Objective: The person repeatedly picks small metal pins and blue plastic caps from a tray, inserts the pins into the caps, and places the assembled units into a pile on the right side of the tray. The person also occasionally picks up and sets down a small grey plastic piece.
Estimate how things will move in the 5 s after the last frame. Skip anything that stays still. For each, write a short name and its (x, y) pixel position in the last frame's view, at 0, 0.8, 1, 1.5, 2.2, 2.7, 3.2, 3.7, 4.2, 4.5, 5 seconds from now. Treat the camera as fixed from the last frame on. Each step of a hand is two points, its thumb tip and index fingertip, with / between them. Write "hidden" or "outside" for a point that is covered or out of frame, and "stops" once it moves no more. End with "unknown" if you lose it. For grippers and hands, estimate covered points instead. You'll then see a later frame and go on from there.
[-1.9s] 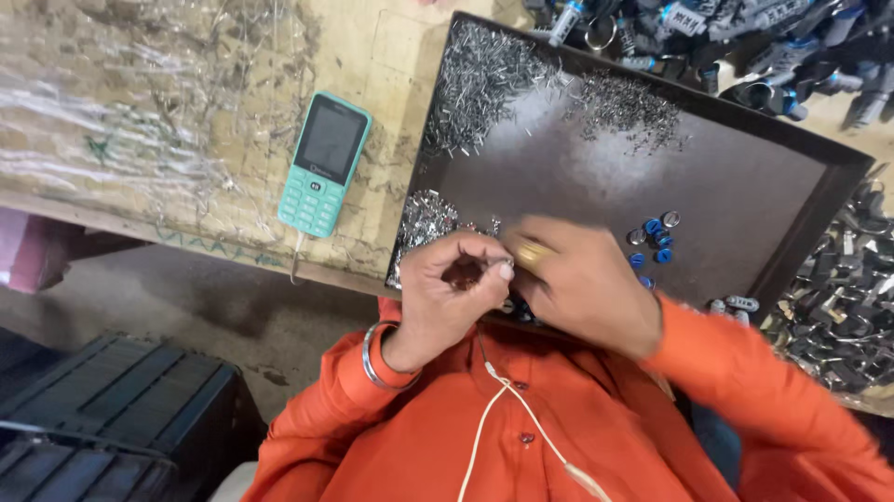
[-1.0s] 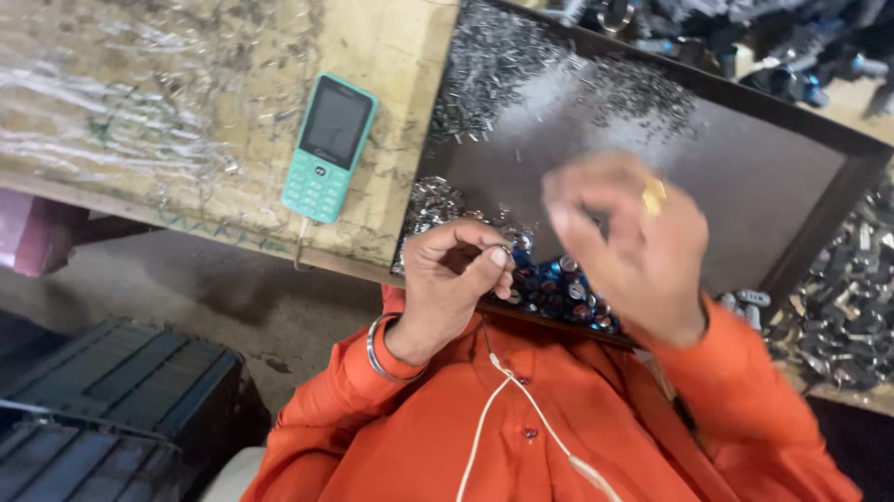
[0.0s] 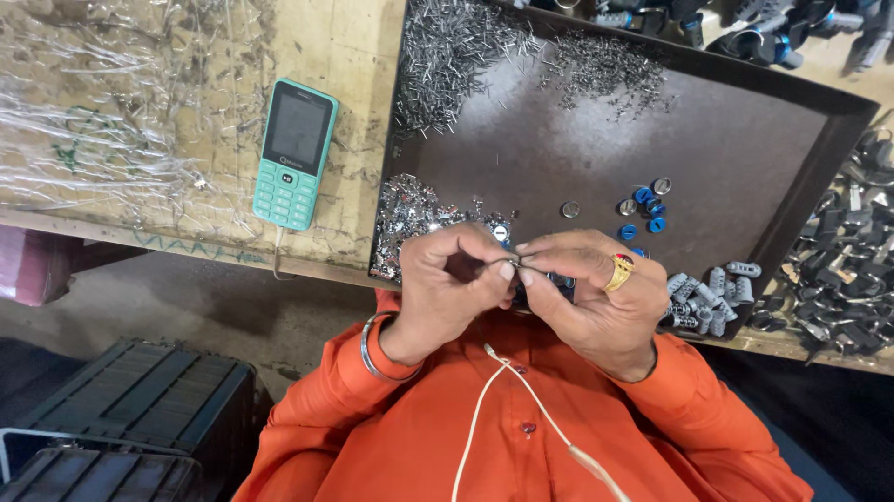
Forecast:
small metal shutter plate: (514, 262) (500, 299) (535, 289) (556, 298) (561, 299) (562, 300) hidden hidden hidden hidden hidden
grey plastic lock barrel: hidden hidden (758, 246) (567, 291) (577, 293) (578, 298) (563, 289) (506, 248) (577, 253) hidden hidden
blue and silver cap: (570, 209) (570, 209) (570, 209) (570, 209) (570, 209) (570, 209) (570, 209) (570, 209) (579, 266) (569, 310) (540, 284)
left hand: (509, 265)/(504, 269) (497, 299)/(495, 293) (530, 295)/(528, 285) (550, 304)/(538, 294) (554, 305)/(549, 299) (556, 307)/(548, 300) (547, 287)/(538, 277) (509, 252)/(514, 235) (561, 263)/(575, 245) (552, 324)/(567, 298) (551, 294)/(558, 270)
right hand: (527, 270)/(536, 259) (716, 275)/(718, 250) (729, 252)/(748, 241) (575, 298)/(566, 279) (589, 300)/(587, 283) (592, 308)/(575, 286) (571, 299)/(578, 286) (609, 223)/(598, 206) (598, 280)/(603, 261) (620, 321)/(641, 320) (786, 290)/(830, 269)

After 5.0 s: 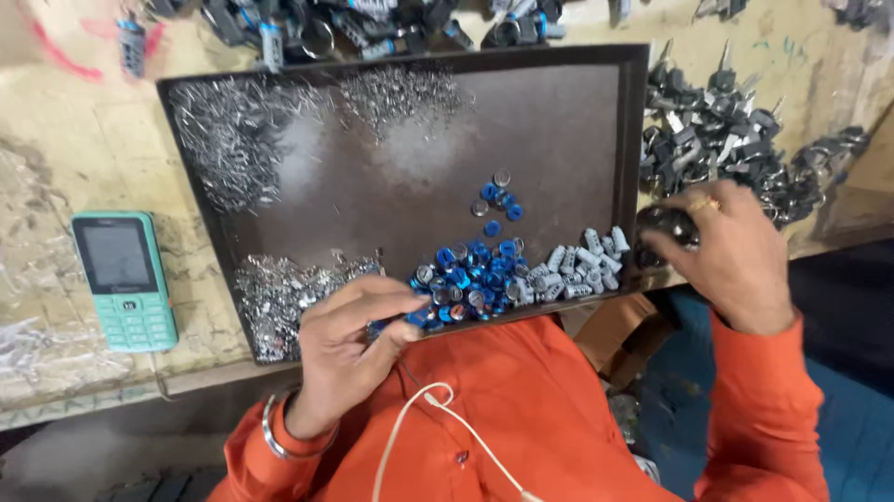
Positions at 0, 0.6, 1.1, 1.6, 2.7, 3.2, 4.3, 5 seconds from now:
blue and silver cap: (416, 318) (458, 294) (427, 296) hidden hidden hidden hidden hidden
black-headed keys on a ring: (665, 227) (658, 198) (425, 278) hidden hidden hidden hidden hidden
small metal shutter plate: hidden hidden hidden hidden hidden hidden (405, 289) (355, 285)
left hand: (427, 324)/(426, 299) (458, 304)/(455, 282) (436, 298)/(374, 228) (343, 318)/(328, 302) (354, 302)/(338, 298) (372, 299)/(352, 290) (393, 292)/(407, 293) (352, 289)/(351, 285)
right hand: (654, 229)/(678, 198) (644, 194)/(671, 192) (418, 256)/(421, 238) (369, 277)/(354, 261) (401, 156)/(401, 147) (369, 218)/(360, 199) (424, 283)/(419, 280) (311, 160)/(312, 154)

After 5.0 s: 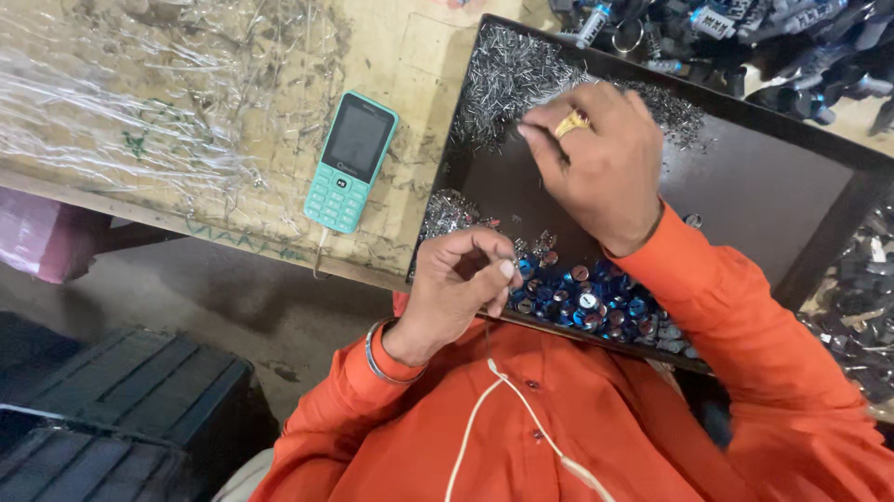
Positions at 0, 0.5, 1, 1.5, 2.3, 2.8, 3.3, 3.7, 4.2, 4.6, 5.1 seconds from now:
small metal shutter plate: (514, 262) (478, 218) (491, 208) (495, 212) (560, 265) (571, 284) (571, 282) (530, 259) (554, 274) (566, 299) (571, 311)
left hand: (510, 264)/(510, 260) (470, 219)/(478, 226) (481, 207)/(492, 215) (489, 210)/(499, 215) (551, 263)/(553, 267) (561, 285)/(560, 287) (560, 281)/(565, 281) (525, 261)/(534, 268) (548, 278)/(551, 274) (559, 297)/(559, 294) (569, 315)/(559, 310)
right hand: (536, 138)/(543, 134) (536, 218)/(535, 204) (574, 186)/(577, 171) (558, 199)/(559, 186) (582, 270)/(579, 257) (591, 292)/(583, 279) (583, 279)/(581, 272) (550, 309)/(544, 298) (625, 284)/(622, 280) (581, 308)/(595, 300) (581, 319)/(591, 311)

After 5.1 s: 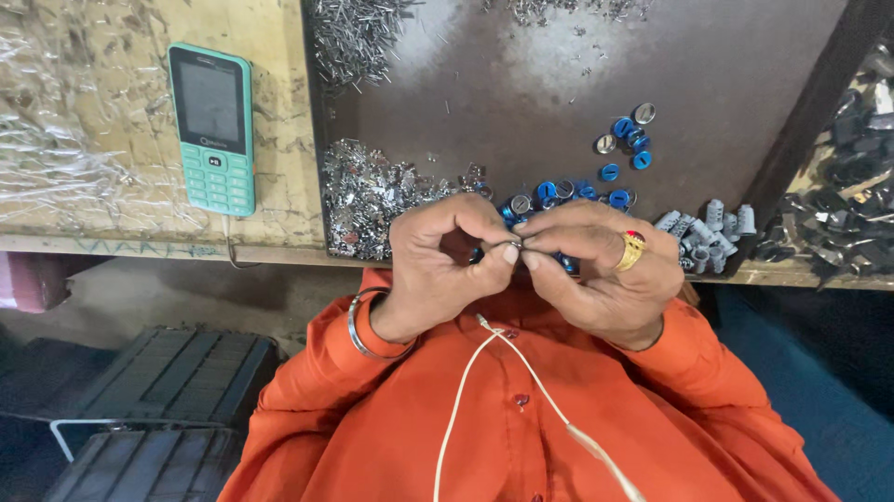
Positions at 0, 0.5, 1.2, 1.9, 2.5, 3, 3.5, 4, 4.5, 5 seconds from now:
small metal shutter plate: (518, 244) (506, 285) (527, 269) hidden hidden hidden hidden hidden hidden hidden
grey plastic lock barrel: hidden hidden (544, 255) (536, 230) (522, 231) (556, 240) (541, 271) hidden hidden hidden
blue and silver cap: hidden hidden hidden hidden (587, 223) (577, 256) (529, 289) (564, 267) (531, 256) (528, 254)
black-headed keys on a ring: hidden hidden hidden hidden hidden hidden hidden (866, 254) (614, 249) (558, 254)
left hand: (519, 248)/(505, 245) (497, 288)/(487, 284) (518, 276)/(507, 268) (523, 250)/(520, 237) (517, 239)/(525, 214) (545, 247)/(557, 223) (535, 289)/(552, 265) (564, 272)/(571, 247) (536, 268)/(530, 236) (535, 263)/(526, 229)
right hand: (531, 251)/(539, 240) (637, 217)/(664, 179) (555, 261)/(545, 238) (550, 242)/(548, 235) (602, 211)/(604, 191) (589, 258)/(593, 236) (784, 231)/(801, 224) (849, 244)/(891, 247) (606, 255)/(617, 240) (587, 262)/(585, 244)

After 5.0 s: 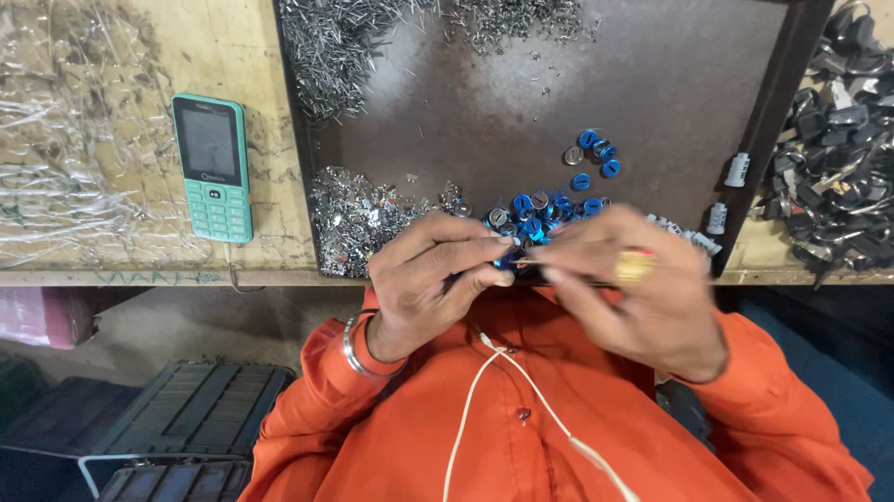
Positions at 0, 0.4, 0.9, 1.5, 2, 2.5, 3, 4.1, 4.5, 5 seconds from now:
blue and silver cap: (504, 264) (525, 278) hidden hidden hidden hidden hidden hidden hidden hidden
black-headed keys on a ring: (532, 261) (572, 268) hidden hidden hidden hidden hidden hidden hidden hidden
small metal shutter plate: hidden hidden hidden hidden hidden (439, 247) (463, 249) (433, 217) (452, 227) (470, 257)
left hand: (513, 271)/(500, 239) (540, 286)/(533, 250) (587, 370)/(536, 342) (428, 241)/(412, 223) (435, 231)/(422, 222) (425, 243)/(438, 237) (452, 253)/(465, 252) (426, 222)/(425, 218) (444, 229)/(448, 226) (464, 264)/(449, 262)
right hand: (561, 267)/(555, 250) (548, 274)/(558, 265) (611, 163)/(620, 143) (453, 231)/(431, 212) (454, 105)/(446, 89) (402, 143)/(407, 144) (473, 239)/(470, 237) (405, 144)/(412, 136) (470, 227)/(475, 215) (484, 258)/(491, 241)

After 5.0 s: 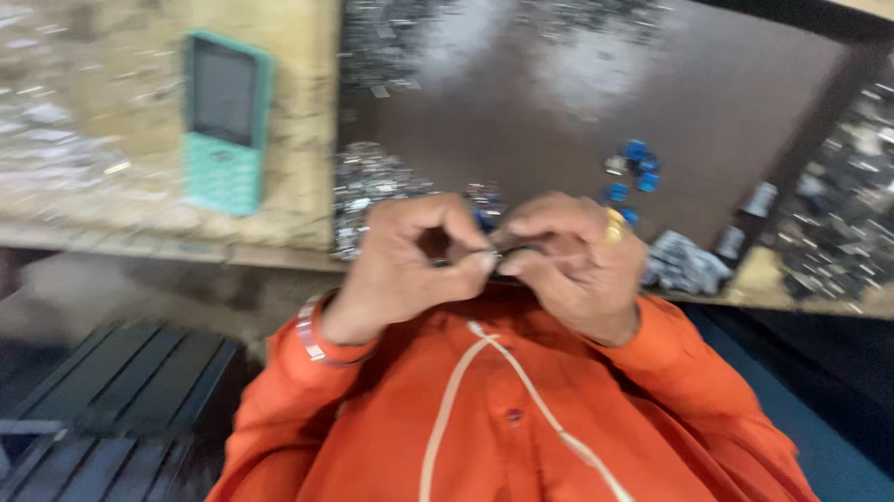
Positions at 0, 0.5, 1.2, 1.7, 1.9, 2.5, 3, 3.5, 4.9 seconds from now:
small metal shutter plate: (497, 255) (512, 294) (534, 277) (531, 279) hidden hidden hidden hidden hidden
grey plastic lock barrel: (761, 199) (761, 199) (554, 267) (545, 277) (531, 228) (525, 293) (570, 247) hidden (506, 263)
blue and silver cap: hidden hidden hidden hidden hidden (642, 161) (569, 254) (522, 295) (515, 250)
black-headed keys on a ring: hidden hidden hidden hidden hidden hidden hidden (851, 239) (513, 217)
left hand: (488, 261)/(473, 258) (509, 295)/(502, 289) (525, 285)/(515, 276) (523, 285)/(515, 276) (519, 249)/(514, 241) (514, 295)/(522, 274) (550, 249)/(561, 231) (535, 298)/(546, 273) (531, 253)/(482, 186)
right hand: (513, 258)/(523, 242) (701, 222)/(728, 165) (560, 282)/(564, 268) (542, 282)/(549, 272) (551, 258)/(560, 248) (636, 174)/(652, 164) (588, 268)/(600, 255) (805, 220)/(835, 207) (536, 224)/(546, 213)

